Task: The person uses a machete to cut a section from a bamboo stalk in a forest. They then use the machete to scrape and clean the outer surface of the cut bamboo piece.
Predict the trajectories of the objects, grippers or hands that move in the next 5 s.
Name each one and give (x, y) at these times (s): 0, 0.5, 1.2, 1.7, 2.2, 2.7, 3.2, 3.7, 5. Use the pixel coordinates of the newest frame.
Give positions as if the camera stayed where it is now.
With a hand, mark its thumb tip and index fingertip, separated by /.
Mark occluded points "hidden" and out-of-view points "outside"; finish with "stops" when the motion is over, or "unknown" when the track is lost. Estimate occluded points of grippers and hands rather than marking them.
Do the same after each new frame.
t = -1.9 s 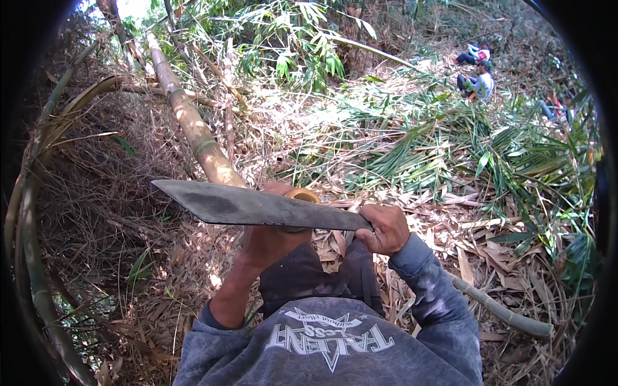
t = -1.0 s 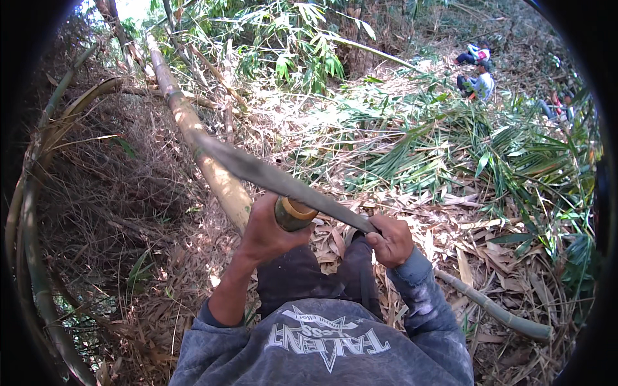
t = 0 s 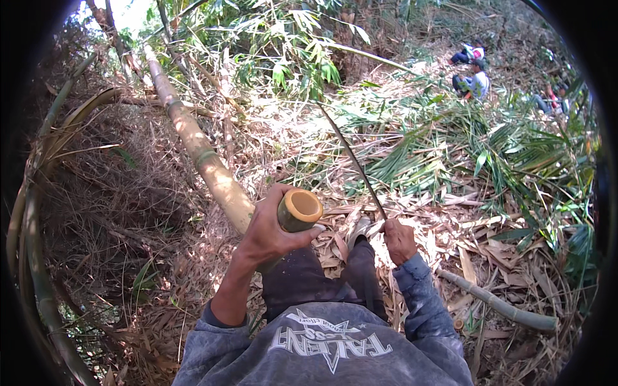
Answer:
machete with wooden handle: (359, 170) (307, 175) (269, 200) (370, 179) (298, 169) (261, 204) (263, 207) (375, 181) (252, 211)
short green bamboo tube: (294, 218) (290, 227) (295, 244) (288, 238) (292, 231) (285, 239) (283, 241) (270, 235) (273, 243)
left hand: (319, 230)/(301, 196) (305, 212)/(297, 192) (292, 213)/(299, 202) (268, 204)/(301, 195) (266, 192)/(298, 181) (265, 206)/(275, 187) (264, 208)/(276, 192) (242, 224)/(280, 181) (266, 215)/(272, 198)
right hand: (386, 221)/(382, 231) (361, 234)/(366, 236) (328, 236)/(346, 227) (392, 220)/(386, 236) (352, 224)/(363, 224) (324, 236)/(345, 223) (322, 236)/(346, 221) (385, 215)/(390, 215) (316, 239)/(337, 227)

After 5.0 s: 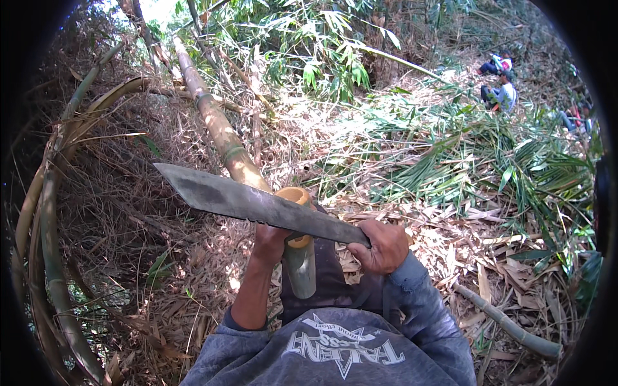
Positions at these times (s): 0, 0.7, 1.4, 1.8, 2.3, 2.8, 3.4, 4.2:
machete with wooden handle: (280, 213) (393, 177) (394, 179) (398, 179) (403, 178) (414, 165) (329, 221) (330, 246)
short green bamboo tube: (299, 247) (317, 213) (355, 220) (362, 213) (371, 212) (336, 231) (314, 254) (343, 220)
left hand: (295, 219)/(301, 201) (341, 221)/(321, 181) (369, 234)/(359, 186) (379, 225)/(360, 183) (383, 217)/(366, 177) (356, 199)/(353, 182) (336, 241)/(343, 210) (345, 243)/(345, 215)
right hand: (342, 246)/(363, 236) (366, 229)/(361, 225) (366, 231)/(363, 228) (377, 224)/(368, 229) (383, 221)/(374, 228) (397, 211)/(383, 208) (410, 237)/(404, 206) (402, 241)/(396, 215)

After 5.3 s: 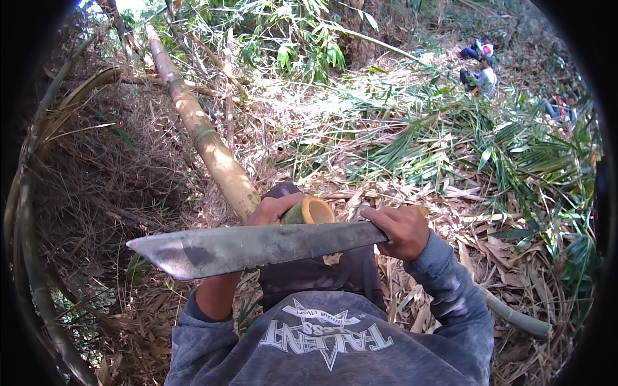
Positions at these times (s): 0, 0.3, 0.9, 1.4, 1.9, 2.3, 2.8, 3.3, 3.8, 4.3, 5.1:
machete with wooden handle: (285, 243) (350, 177) (358, 143) (345, 140) (358, 174) (366, 163) (284, 212) (273, 232) (377, 162) (264, 211) (371, 157)
short green bamboo tube: (304, 214) (300, 248) (289, 209) (297, 211) (316, 217) (301, 232) (290, 234) (301, 220) (267, 215) (284, 198) (248, 216)
left hand: (309, 233)/(312, 212) (305, 268)/(316, 226) (312, 239)/(293, 185) (322, 228)/(310, 183) (328, 238)/(321, 188) (328, 243)/(322, 202) (308, 249)/(311, 219) (313, 256)/(313, 225) (296, 239)/(278, 200) (305, 227)/(285, 189) (277, 227)/(251, 196)
right hand: (376, 239)/(364, 212) (384, 204)/(380, 193) (370, 213)/(367, 208) (316, 228)/(323, 199) (334, 216)/(325, 205) (342, 213)/(335, 206) (361, 239)/(352, 214) (359, 244)/(353, 224) (397, 213)/(400, 214) (349, 240)/(340, 208) (393, 204)/(396, 205)

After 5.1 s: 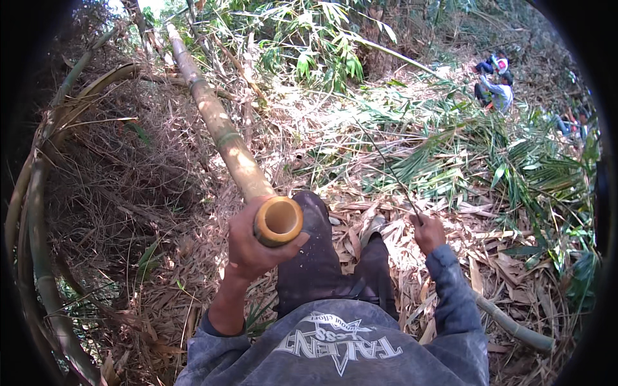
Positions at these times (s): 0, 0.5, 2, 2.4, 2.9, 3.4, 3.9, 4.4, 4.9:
machete with wooden handle: (390, 170) (282, 235) (278, 265) (376, 203) (278, 246) (306, 245) (339, 213) (300, 232) (298, 206)
short green bamboo tube: (277, 223) (307, 217) (306, 237) (301, 245) (311, 232) (313, 232) (293, 252) (297, 265) (306, 233)
left hand: (305, 235)/(281, 203) (323, 247)/(316, 220) (318, 265)/(315, 235) (313, 273)/(312, 242) (322, 269)/(321, 237) (328, 264)/(324, 242) (306, 266)/(314, 242) (308, 297)/(316, 267) (330, 249)/(322, 220)
right hand: (410, 217)/(413, 217) (366, 250)/(360, 224) (363, 262)/(354, 238) (396, 235)/(398, 237) (367, 264)/(357, 240) (362, 252)/(354, 237) (373, 253)/(370, 237) (364, 246)/(357, 230) (356, 254)/(357, 235)

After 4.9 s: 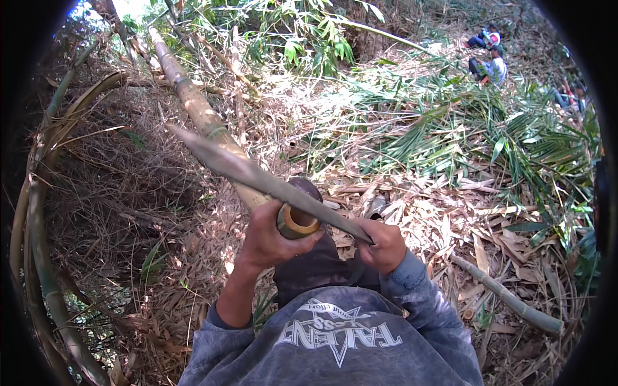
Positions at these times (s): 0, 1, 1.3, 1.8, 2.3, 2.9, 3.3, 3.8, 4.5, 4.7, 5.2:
machete with wooden handle: (288, 194) (373, 187) (275, 185) (246, 207) (335, 169) (362, 185) (372, 179) (387, 163) (350, 127) (340, 144) (288, 151)
short green bamboo tube: (295, 222) (258, 213) (283, 238) (281, 244) (275, 224) (309, 194) (318, 190) (320, 181) (278, 162) (266, 173) (245, 184)
left hand: (320, 236)/(310, 206) (283, 222)/(273, 197) (282, 219)/(302, 197) (262, 227)/(294, 205) (278, 227)/(297, 193) (253, 153)/(272, 136) (279, 173)/(271, 138) (271, 171)/(267, 152) (214, 178)/(221, 161) (224, 174)/(235, 164) (246, 173)/(245, 171)
right hand: (352, 240)/(351, 220) (390, 234)/(392, 234) (349, 224)/(346, 203) (334, 232)/(325, 208) (357, 214)/(358, 213) (353, 235)/(349, 232) (366, 221)/(354, 217) (392, 181)/(370, 189) (344, 156)/(339, 149) (323, 185)/(326, 169) (315, 184)/(317, 190)

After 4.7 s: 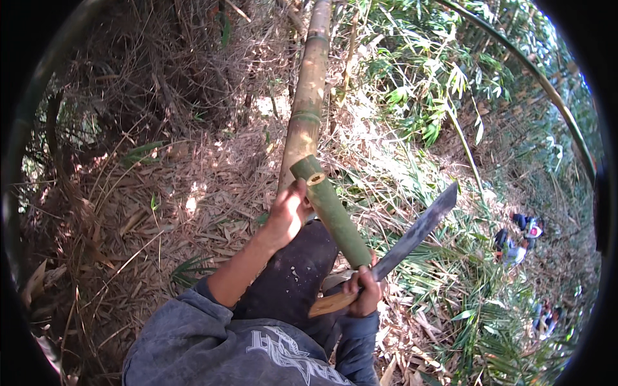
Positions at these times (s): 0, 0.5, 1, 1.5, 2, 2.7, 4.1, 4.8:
machete with wooden handle: (401, 249) (359, 208) (344, 188) (326, 170) (325, 158) (320, 165) (313, 163) (332, 155)
short green bamboo tube: (332, 213) (296, 190) (277, 175) (279, 170) (285, 171) (286, 167) (285, 164) (286, 161)
left hand: (301, 180)/(313, 176) (309, 187)/(303, 177) (293, 177)/(283, 165) (291, 176)/(284, 167) (288, 181)/(281, 171) (287, 177)/(278, 165) (283, 173)/(273, 160) (276, 176)/(273, 159)
right hand: (364, 268)/(369, 250) (355, 258)/(350, 260) (350, 235)/(351, 225) (340, 209)/(339, 209) (338, 201)/(337, 200) (337, 205)/(338, 202) (329, 199)/(331, 199) (335, 204)/(335, 193)

